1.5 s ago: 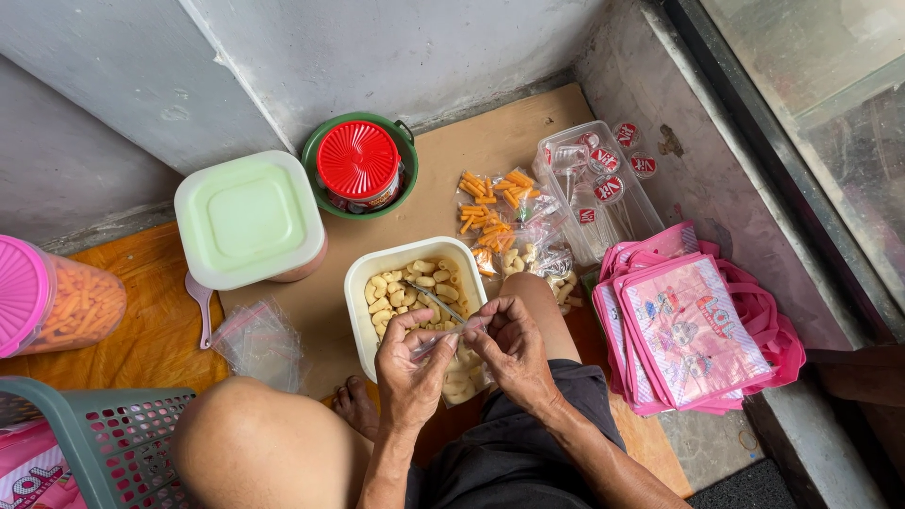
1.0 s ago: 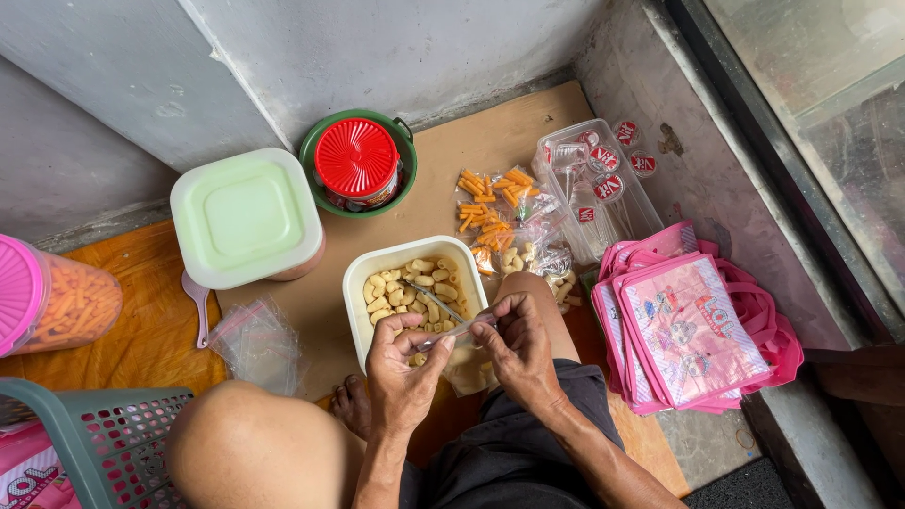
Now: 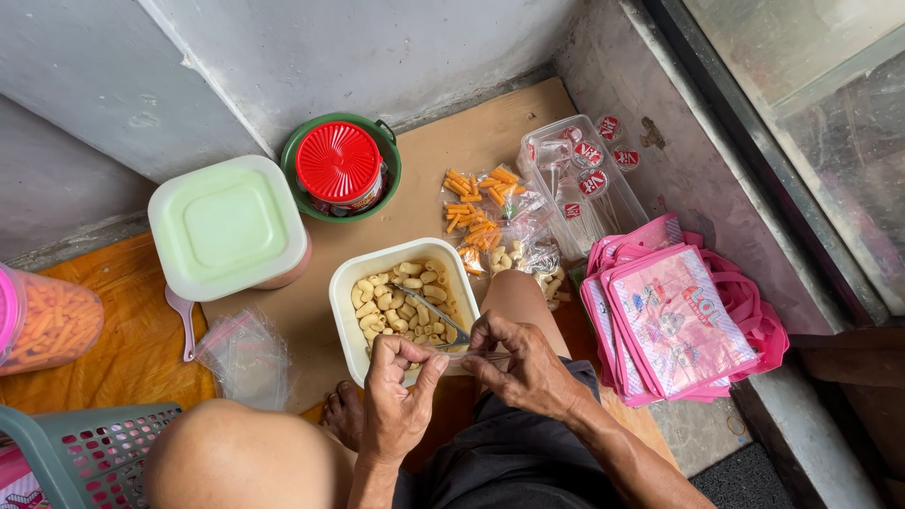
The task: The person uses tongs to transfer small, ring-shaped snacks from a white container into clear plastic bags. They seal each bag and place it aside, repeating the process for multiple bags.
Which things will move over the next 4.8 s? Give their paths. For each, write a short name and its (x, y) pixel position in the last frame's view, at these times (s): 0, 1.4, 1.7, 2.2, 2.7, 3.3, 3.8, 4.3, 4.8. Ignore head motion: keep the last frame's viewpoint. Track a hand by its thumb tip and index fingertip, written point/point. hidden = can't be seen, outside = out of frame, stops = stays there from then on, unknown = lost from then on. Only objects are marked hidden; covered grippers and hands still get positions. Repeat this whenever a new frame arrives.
left hand: (441, 359)/(420, 361) (455, 345)/(430, 332) (459, 347)/(434, 334) (460, 348)/(435, 334) (463, 349)/(437, 332) (454, 345)/(427, 329) stops
right hand: (466, 361)/(474, 354) (479, 346)/(493, 327) (480, 340)/(492, 324) (475, 340)/(489, 326) (476, 340)/(489, 328) (485, 336)/(495, 330) (482, 337)/(496, 329) (479, 339)/(500, 325) (488, 340)/(507, 335)

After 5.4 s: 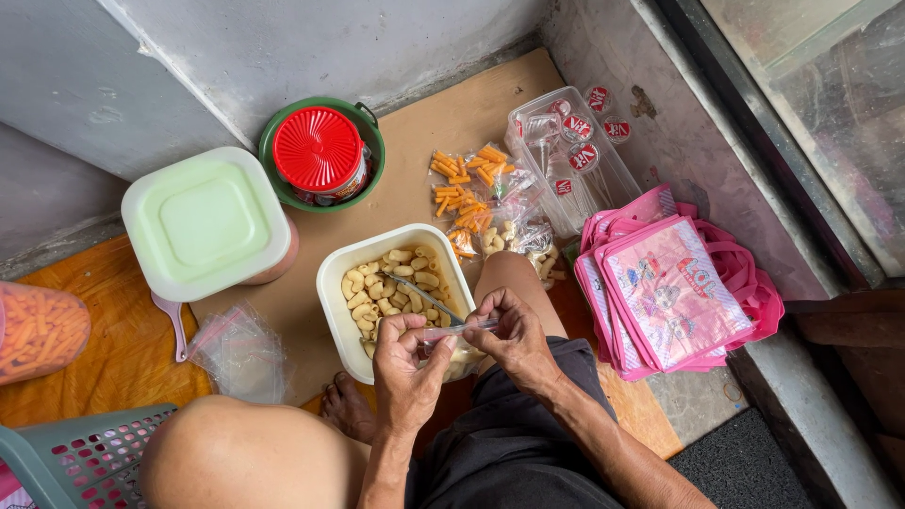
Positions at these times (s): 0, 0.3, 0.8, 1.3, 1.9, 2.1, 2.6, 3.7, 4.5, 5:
clear zip bag of pale snacks: (458, 349) (459, 351) (457, 351) (452, 351) (452, 350) (453, 350) (539, 242) (541, 233) (528, 211) (530, 216)
left hand: (451, 339)/(425, 323) (459, 343)/(429, 322) (453, 343)/(428, 326) (435, 338)/(405, 325) (429, 338)/(406, 332) (433, 342)/(413, 334) (403, 324)/(384, 322) (386, 351)/(360, 351) (379, 351)/(354, 352) (374, 348)/(352, 351)
right hand: (466, 331)/(482, 316) (466, 334)/(480, 319) (465, 340)/(481, 324) (464, 337)/(491, 322) (489, 334)/(504, 332) (484, 351)/(484, 321) (576, 229)/(563, 227) (541, 269)/(538, 253) (536, 243)/(529, 229) (536, 270)/(536, 258)

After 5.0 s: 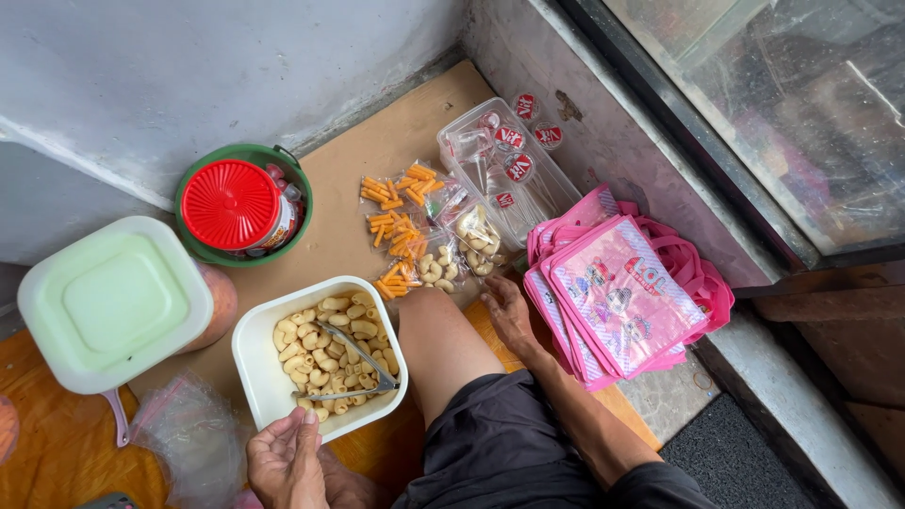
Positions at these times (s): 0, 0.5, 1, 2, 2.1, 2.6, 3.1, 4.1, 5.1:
clear plastic zip bag: hidden hidden hidden (169, 428) (175, 427) (170, 437) (112, 471) (343, 449) (370, 426)
left hand: (309, 415)/(289, 420) outside (188, 461)/(183, 447) (187, 447)/(156, 458) (188, 449)/(151, 456) (159, 471)/(155, 470) (91, 495)/(91, 487) (320, 451)/(278, 438) (374, 468)/(314, 467)
right hand: (483, 294)/(484, 280) (460, 322)/(464, 304) (426, 350)/(434, 310) (435, 347)/(442, 308) (433, 347)/(442, 308) (430, 348)/(440, 307) (427, 351)/(442, 308) (340, 461)/(354, 456) (408, 427)/(385, 416)

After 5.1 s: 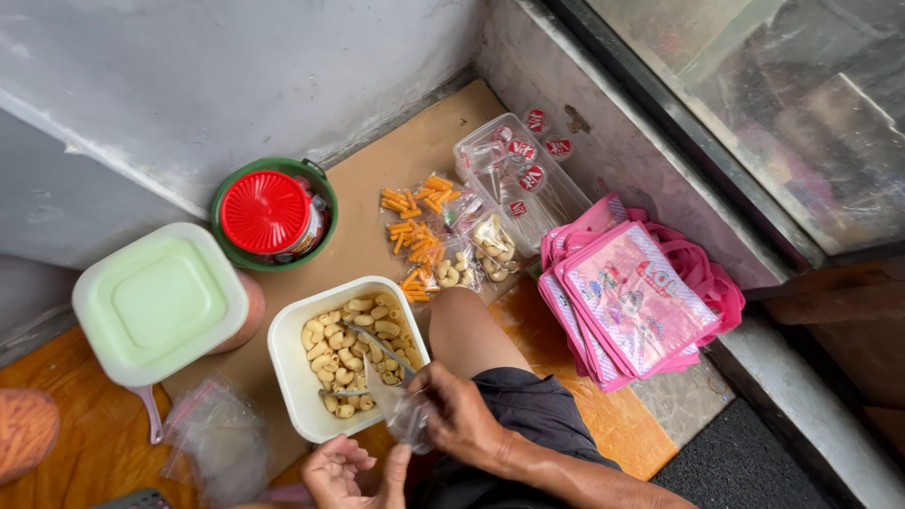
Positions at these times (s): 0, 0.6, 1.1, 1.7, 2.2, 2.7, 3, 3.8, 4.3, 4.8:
clear plastic zip bag: (397, 404) (370, 443) (224, 471) (195, 380) (195, 380) (217, 380) (246, 374) (215, 367) (223, 365) (255, 355)
metal tongs: (382, 353) (382, 353) (364, 360) (356, 340) (351, 345) (340, 364) (321, 359) (333, 340) (339, 347) (322, 345)
left hand: (401, 443)/(346, 443) (305, 469)/(340, 437) (207, 456)/(206, 443) (174, 364)/(183, 353) (169, 363)/(180, 356) (214, 352)/(221, 351) (238, 361)/(246, 353) (181, 366)/(202, 353) (201, 358)/(219, 350) (241, 341)/(252, 333)
right hand: (433, 407)/(411, 395) (390, 429)/(398, 432) (389, 367)/(380, 355) (364, 369)/(373, 346) (358, 371)/(364, 348) (370, 397)/(364, 368) (339, 385)/(338, 348) (335, 362)/(348, 343) (358, 373)/(365, 352) (335, 371)/(333, 346)

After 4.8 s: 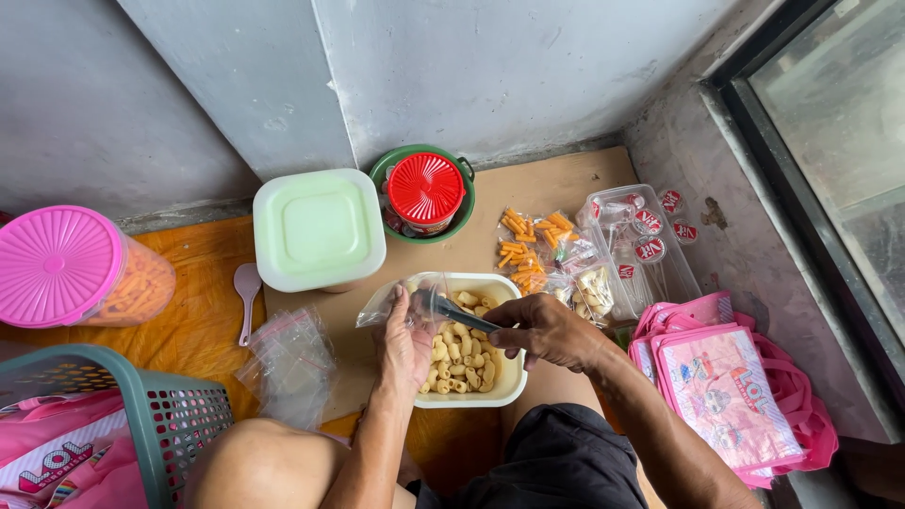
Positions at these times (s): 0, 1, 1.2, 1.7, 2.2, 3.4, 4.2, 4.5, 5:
clear plastic zip bag: (402, 303) (369, 297) (368, 295) (371, 293) (367, 296) (394, 301) (367, 292) stops
metal tongs: (467, 317) (485, 311) (499, 329) (472, 358) (488, 348) (479, 320) (448, 374) (448, 364) (444, 358)
left hand: (399, 285)/(403, 283) (380, 285)/(385, 275) (382, 286)/(387, 277) (381, 282)/(383, 279) (376, 285)/(384, 281) (402, 296)/(407, 293) (373, 278)/(383, 274) stops
right hand: (492, 341)/(485, 321) (513, 348)/(509, 310) (522, 362)/(525, 341) (507, 361)/(486, 348) (515, 374)/(507, 345) (493, 351)/(491, 313) (477, 384)/(482, 370) (460, 384)/(471, 370) (463, 367)/(471, 369)

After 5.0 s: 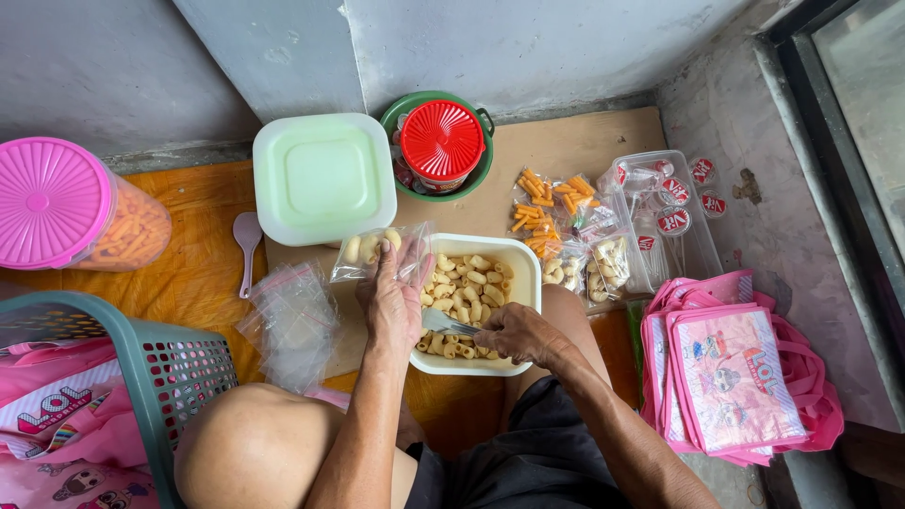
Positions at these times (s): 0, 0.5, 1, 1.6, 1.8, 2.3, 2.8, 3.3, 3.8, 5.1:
clear plastic zip bag: (380, 252) (381, 253) (381, 252) (382, 255) (397, 253) (410, 257) (416, 251) (414, 249) (388, 250) (390, 258)
metal tongs: (455, 327) (457, 333) (452, 333) (511, 322) (530, 298) (527, 292) (510, 301) (502, 292) (523, 288) (527, 303)
left hand: (388, 240)/(395, 237) (387, 240)/(395, 238) (389, 239)/(396, 237) (388, 243)/(397, 239) (406, 244)/(415, 236) (418, 249)/(426, 241) (438, 257)/(431, 248) (429, 254)/(440, 243) (402, 247)/(411, 232) (415, 248)/(413, 244)
right hand: (475, 337)/(483, 338) (477, 342)/(483, 343) (468, 340)/(474, 344) (547, 347)/(537, 329) (573, 323)/(557, 304) (563, 323)/(546, 296) (537, 327)/(527, 301) (519, 320)/(514, 291) (545, 321)/(548, 285) (566, 337)/(558, 312)

